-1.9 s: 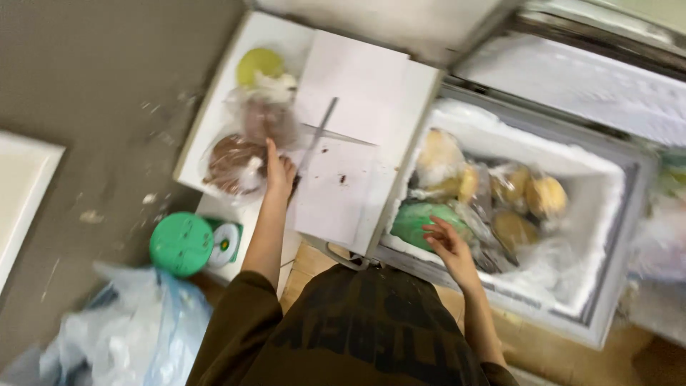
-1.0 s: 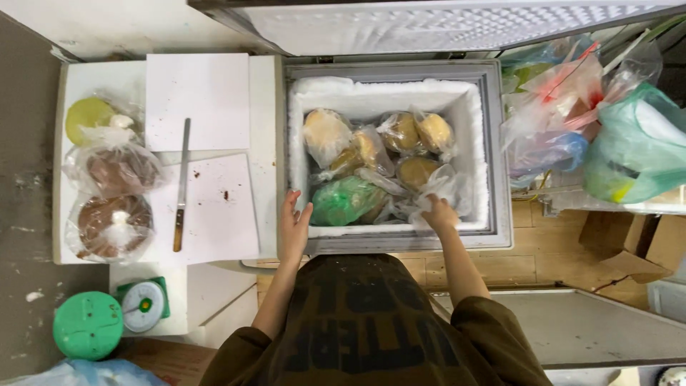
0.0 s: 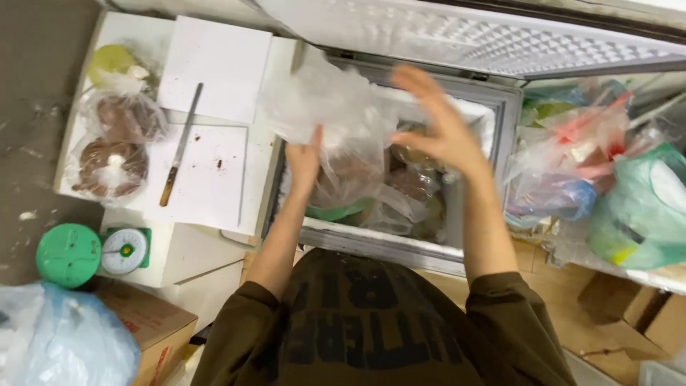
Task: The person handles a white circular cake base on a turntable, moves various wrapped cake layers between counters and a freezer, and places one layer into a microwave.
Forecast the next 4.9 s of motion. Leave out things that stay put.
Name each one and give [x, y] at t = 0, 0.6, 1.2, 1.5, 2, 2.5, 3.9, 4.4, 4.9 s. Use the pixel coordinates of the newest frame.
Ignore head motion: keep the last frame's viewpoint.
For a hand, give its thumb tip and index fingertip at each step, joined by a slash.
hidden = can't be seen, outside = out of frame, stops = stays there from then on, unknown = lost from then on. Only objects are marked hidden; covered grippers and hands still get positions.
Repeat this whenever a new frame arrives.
large clear plastic bag of cake layers: [332, 134] [313, 147] [304, 169] [315, 170] [354, 121] [390, 108] [389, 214] stops
tan cake layer in knotted clear bag: [411, 148] hidden hidden hidden hidden hidden [411, 143] [412, 142] [375, 142]
left hand: [319, 137]/[318, 126] [276, 125]/[296, 108] [300, 152]/[315, 143] [303, 147]/[315, 140] [308, 115]/[309, 107] [348, 104]/[348, 115] [314, 209]/[315, 194] [314, 205]/[321, 201] [305, 185]/[314, 183]
right hand: [390, 146]/[392, 89] [385, 160]/[374, 150] [407, 135]/[392, 124] [371, 161]/[368, 150] [425, 116]/[433, 96] [414, 158]/[423, 118] [409, 149]/[412, 141] [391, 141]/[396, 131] [375, 159]/[370, 147]

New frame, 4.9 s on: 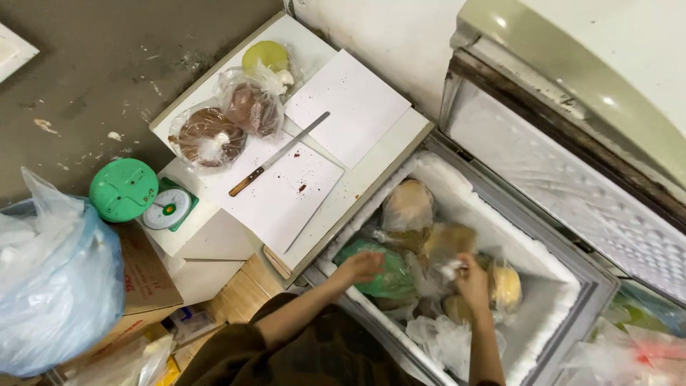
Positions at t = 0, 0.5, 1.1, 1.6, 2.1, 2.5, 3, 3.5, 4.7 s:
large clear plastic bag of cake layers: [439, 341] [439, 341] [439, 341] [439, 341] [439, 341] [439, 341] [439, 341] [439, 341] [456, 347]
tan cake layer in knotted clear bag: [450, 247] [300, 177] [205, 80] stops
wrapped yellow cake layer with brown patches: [408, 206] [408, 206] [408, 206] [408, 206] [413, 204] [413, 209] [400, 229] [426, 257] [297, 201]
left hand: [374, 258]/[380, 257] [265, 189]/[281, 180] [162, 60]/[140, 85] [311, 224]/[299, 188] [281, 270]/[260, 248] [326, 261]/[335, 256] [386, 249]/[391, 225] [406, 262]/[419, 259] [294, 224]/[281, 213]
right hand: [449, 268]/[452, 255] [327, 293]/[326, 258] [314, 280]/[324, 248] [398, 282]/[404, 268] [419, 211]/[429, 216] [422, 211]/[418, 214] [514, 304]/[511, 297] [514, 320]/[526, 314] [440, 338]/[464, 314]

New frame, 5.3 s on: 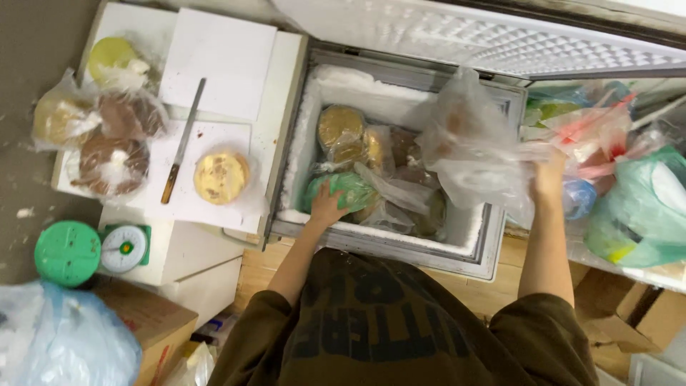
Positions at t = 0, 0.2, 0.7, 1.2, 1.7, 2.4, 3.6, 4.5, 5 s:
large clear plastic bag of cake layers: [477, 145] [527, 168] [526, 224] [516, 221] [481, 186] [398, 171] [398, 171] [398, 171] [418, 169]
cake layer in green plastic bag: [340, 193] [343, 191] [343, 195] [346, 81] [347, 129] stops
orange cake layer in loose clear bag: hidden hidden [370, 204] [370, 204] [370, 204] [350, 199] hidden [337, 154] [335, 155]
left hand: [348, 210]/[344, 188] [351, 214]/[338, 182] [347, 179]/[345, 166] [344, 102]/[333, 75] [340, 180]/[329, 159] [311, 225]/[299, 207] [299, 237]/[297, 224] [325, 191]/[296, 145] [331, 174]/[309, 156]
right hand: [532, 152]/[525, 147] [606, 180]/[607, 176] [597, 260]/[607, 254] [577, 250]/[586, 242] [524, 151]/[516, 147] [349, 203]/[344, 198] [359, 215]/[356, 204] [361, 171]/[357, 133] [433, 157]/[439, 139]

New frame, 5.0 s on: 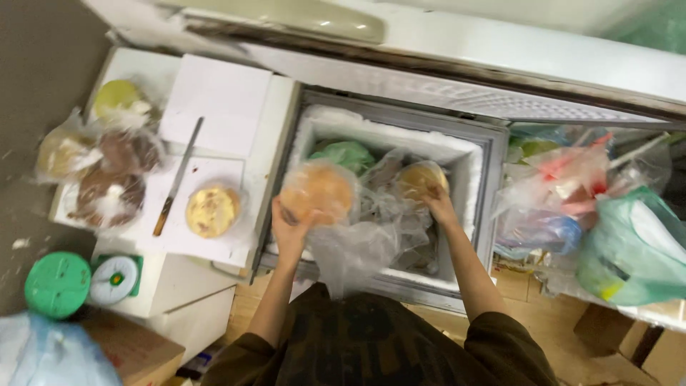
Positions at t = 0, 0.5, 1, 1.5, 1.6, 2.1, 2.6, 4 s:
large clear plastic bag of cake layers: [405, 204] [399, 202] [387, 218] stops
orange cake layer in loose clear bag: [318, 194] [344, 199] [336, 199] [330, 198] [329, 200] [320, 198] [201, 172] [186, 170]
thick yellow cake layer with orange top in clear bag: hidden [441, 171] [425, 171] [422, 162] [422, 158] [384, 166] [315, 143] [207, 230]
left hand: [314, 212]/[293, 195] [331, 213]/[324, 209] [325, 214]/[316, 209] [319, 214]/[311, 209] [319, 213]/[312, 205] [304, 205]/[298, 181] [209, 203]/[197, 166] [195, 206]/[193, 175]
right hand: [417, 193]/[424, 176] [414, 178]/[423, 167] [416, 185]/[421, 185] [409, 174]/[408, 176] [417, 182]/[416, 183] [408, 201]/[404, 198] [355, 186]/[354, 180] [304, 226]/[289, 228]

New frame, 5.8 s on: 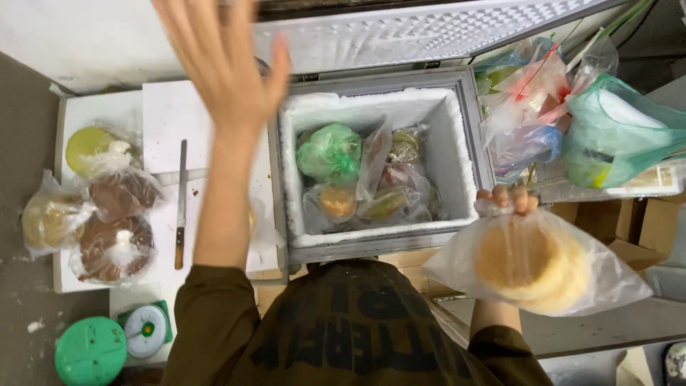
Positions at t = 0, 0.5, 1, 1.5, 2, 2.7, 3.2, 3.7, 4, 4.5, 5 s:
wrapped yellow cake layer with brown patches: [252, 220] [252, 220] [252, 220] [252, 220] [233, 225] [432, 162] [454, 167] hidden hidden hidden hidden
thick yellow cake layer with orange top in clear bag: [531, 263] [604, 282] [530, 233] [564, 268] [491, 202] [482, 205] [523, 205] [563, 322] [565, 277] outside outside
white chest freezer lid: [418, 30] [399, 97] [391, 148] [406, 139] [423, 39] [423, 39] [445, 53] [437, 169] outside stops
left hand: [287, 66]/[265, 29] [274, 156]/[268, 143] [322, 278]/[321, 272] [297, 228]/[290, 214] [251, 238]/[200, 224] [409, 152]/[368, 121] [300, 94]/[256, 64] [344, 286]/[329, 272] [526, 274]/[568, 242] outside outside
right hand: [533, 224]/[526, 221] [612, 221]/[601, 231] [537, 200]/[522, 185] [564, 213]/[555, 221] [504, 176]/[493, 170] [503, 203]/[493, 187] [545, 248]/[543, 230] [593, 332]/[587, 313] [581, 272]/[566, 264] outside outside

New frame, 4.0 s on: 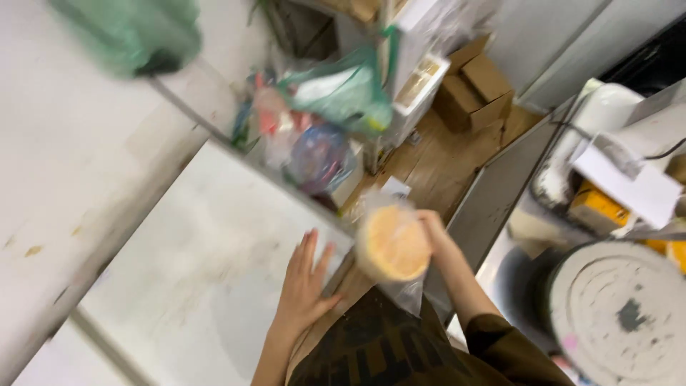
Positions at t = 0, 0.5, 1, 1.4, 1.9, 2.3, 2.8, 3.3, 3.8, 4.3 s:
thick yellow cake layer with orange top in clear bag: [394, 243] [449, 76] outside outside outside outside outside outside hidden hidden
left hand: [335, 302]/[327, 257] [433, 88]/[414, 75] outside outside outside outside outside outside outside outside
right hand: [411, 219]/[398, 222] [487, 115]/[456, 103] outside outside outside outside outside outside outside outside

